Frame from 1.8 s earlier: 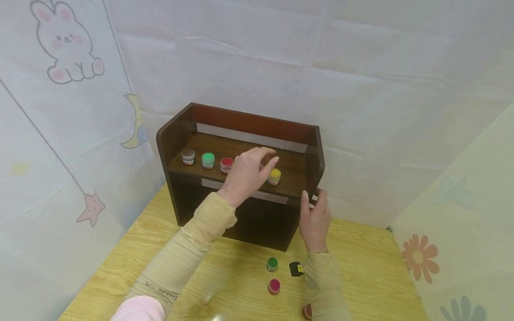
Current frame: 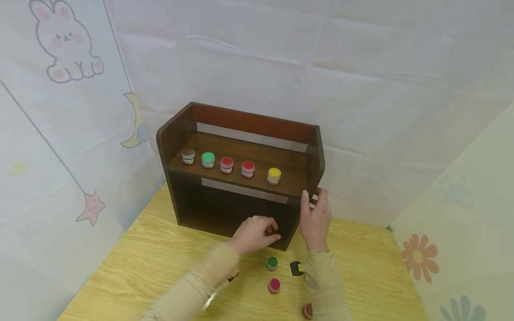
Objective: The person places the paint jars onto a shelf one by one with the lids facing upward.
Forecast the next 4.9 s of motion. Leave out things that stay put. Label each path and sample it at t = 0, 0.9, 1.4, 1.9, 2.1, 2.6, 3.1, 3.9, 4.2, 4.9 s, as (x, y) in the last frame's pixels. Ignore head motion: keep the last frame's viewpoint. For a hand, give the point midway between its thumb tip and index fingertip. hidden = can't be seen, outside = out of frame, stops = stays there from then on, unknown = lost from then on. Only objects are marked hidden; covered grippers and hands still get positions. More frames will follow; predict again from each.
dark green-lidded paint jar: (272, 264) (272, 264) (274, 263) (274, 262) (269, 257) (264, 248) (254, 239) (225, 223) (216, 217) (199, 211)
left hand: (283, 235) (283, 265) (280, 266) (279, 265) (275, 261) (272, 251) (264, 243) (235, 226) (225, 219) (206, 212)

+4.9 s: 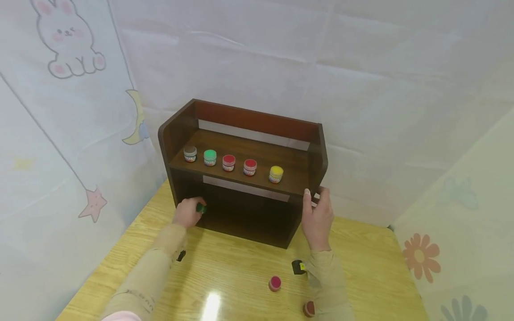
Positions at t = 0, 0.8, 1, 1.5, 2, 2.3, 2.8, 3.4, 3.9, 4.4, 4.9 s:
left hand: (207, 210) (199, 218) (199, 217) (201, 215) (201, 214) (203, 213) (202, 210) (205, 204) (223, 192) (242, 196) (265, 222)

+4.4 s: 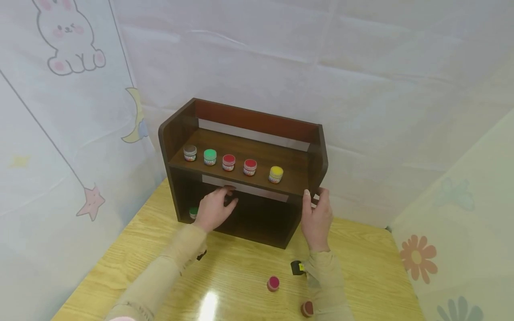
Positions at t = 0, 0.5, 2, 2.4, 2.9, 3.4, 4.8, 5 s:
magenta-lidded paint jar: (273, 284) (273, 284) (273, 283) (274, 283) (274, 283) (272, 272) (256, 251) (253, 247)
left hand: (241, 195) (264, 222) (281, 289) (282, 289) (282, 290) (282, 277) (267, 256) (265, 253)

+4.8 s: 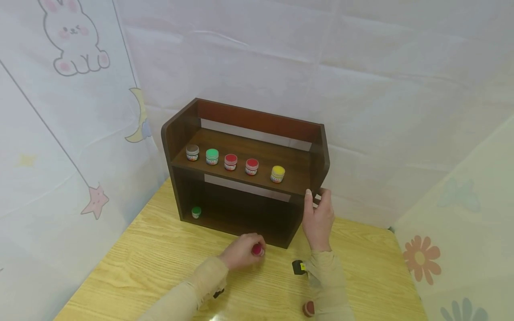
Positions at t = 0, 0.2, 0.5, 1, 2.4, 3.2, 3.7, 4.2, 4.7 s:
magenta-lidded paint jar: (258, 251) (255, 247) (249, 240) (239, 230) (218, 203) (214, 210) (213, 217) stops
left hand: (269, 256) (267, 252) (261, 244) (252, 232) (229, 205) (221, 211) (221, 218) stops

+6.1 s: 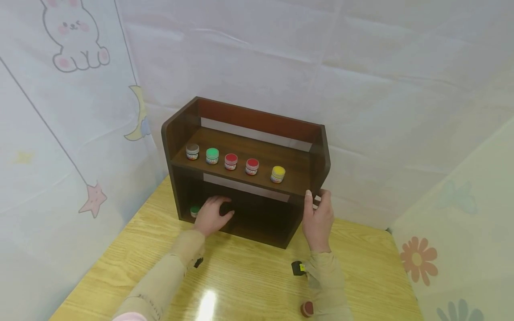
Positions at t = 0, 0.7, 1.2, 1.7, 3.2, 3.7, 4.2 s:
left hand: (237, 207) (253, 219) (258, 241) (268, 263) unknown

